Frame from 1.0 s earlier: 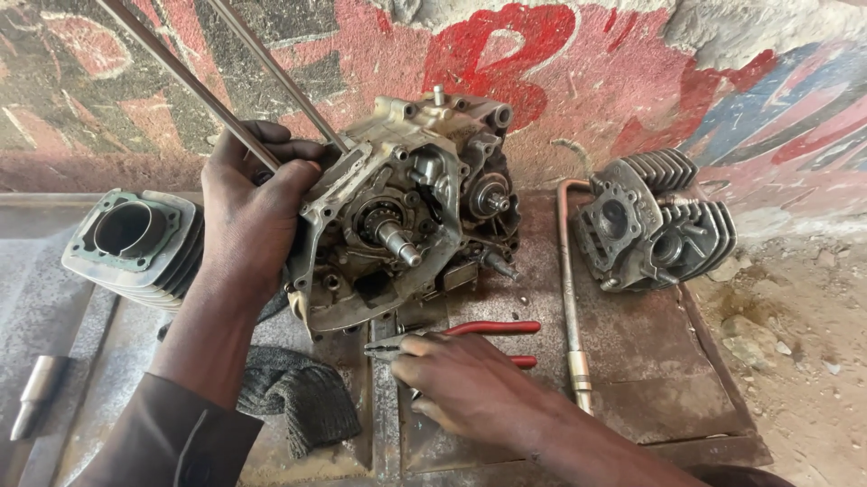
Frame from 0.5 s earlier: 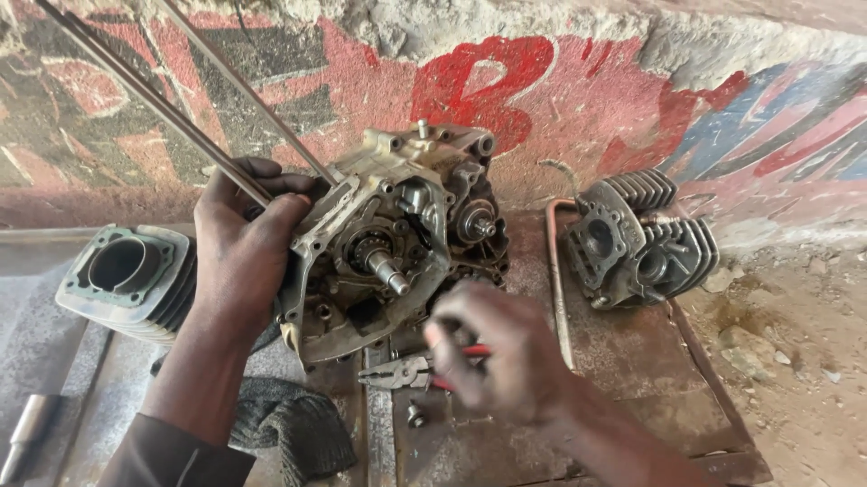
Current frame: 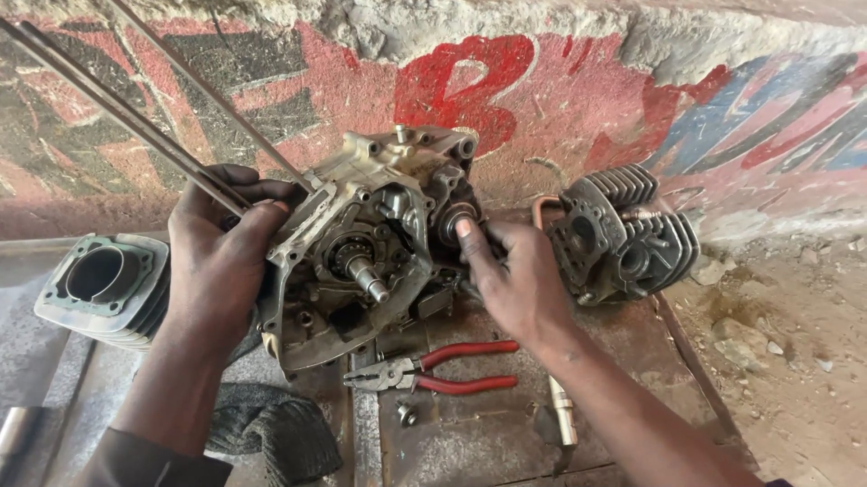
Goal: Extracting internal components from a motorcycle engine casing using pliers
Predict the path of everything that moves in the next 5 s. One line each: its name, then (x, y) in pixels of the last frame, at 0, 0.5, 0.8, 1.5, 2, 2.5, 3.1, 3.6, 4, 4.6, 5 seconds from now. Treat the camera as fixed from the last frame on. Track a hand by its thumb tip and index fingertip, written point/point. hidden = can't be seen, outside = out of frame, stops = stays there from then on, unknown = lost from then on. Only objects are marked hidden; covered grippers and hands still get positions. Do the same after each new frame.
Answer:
left hand: (278, 208)/(260, 183) (285, 214)/(260, 187) (288, 218)/(262, 189) (288, 221)/(261, 190) (297, 224)/(266, 197) (303, 215)/(245, 178) (167, 201)/(224, 184) (170, 200)/(202, 177) (174, 196)/(215, 176) (174, 193)/(222, 162) (178, 191)/(224, 159)
right hand: (465, 232)/(465, 269) (462, 249)/(481, 265) (462, 238)/(480, 282) (463, 245)/(489, 293) (381, 312)/(393, 366) (368, 320)/(403, 351) (388, 296)/(396, 361) (373, 328)/(401, 354) (391, 311)/(370, 378) (388, 323)/(393, 383) (385, 350)/(403, 371)

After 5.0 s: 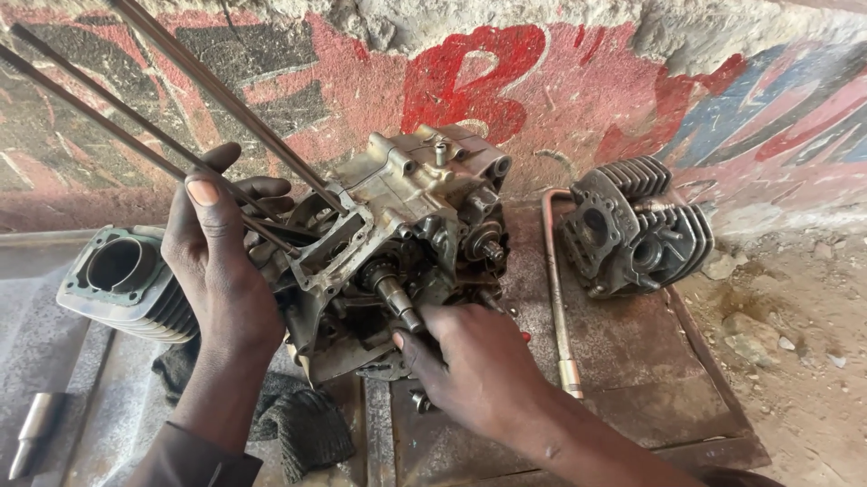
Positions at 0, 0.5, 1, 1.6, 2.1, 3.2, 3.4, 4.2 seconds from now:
red-handled pliers: (436, 363) (436, 363) (436, 363) (436, 363) (436, 363) (433, 391) (434, 394) (457, 369)
left hand: (199, 185)/(241, 153) (199, 170)/(235, 144) (213, 181)/(280, 197) (206, 166)/(265, 185) (203, 160)/(231, 129) (209, 160)/(238, 135) stops
right hand: (398, 343)/(416, 364) (489, 259)/(481, 263) (486, 228)/(502, 160) (486, 223)/(500, 221) (423, 418)/(402, 348) (474, 400)/(424, 409) (470, 409)/(412, 402) (475, 374)/(406, 361)

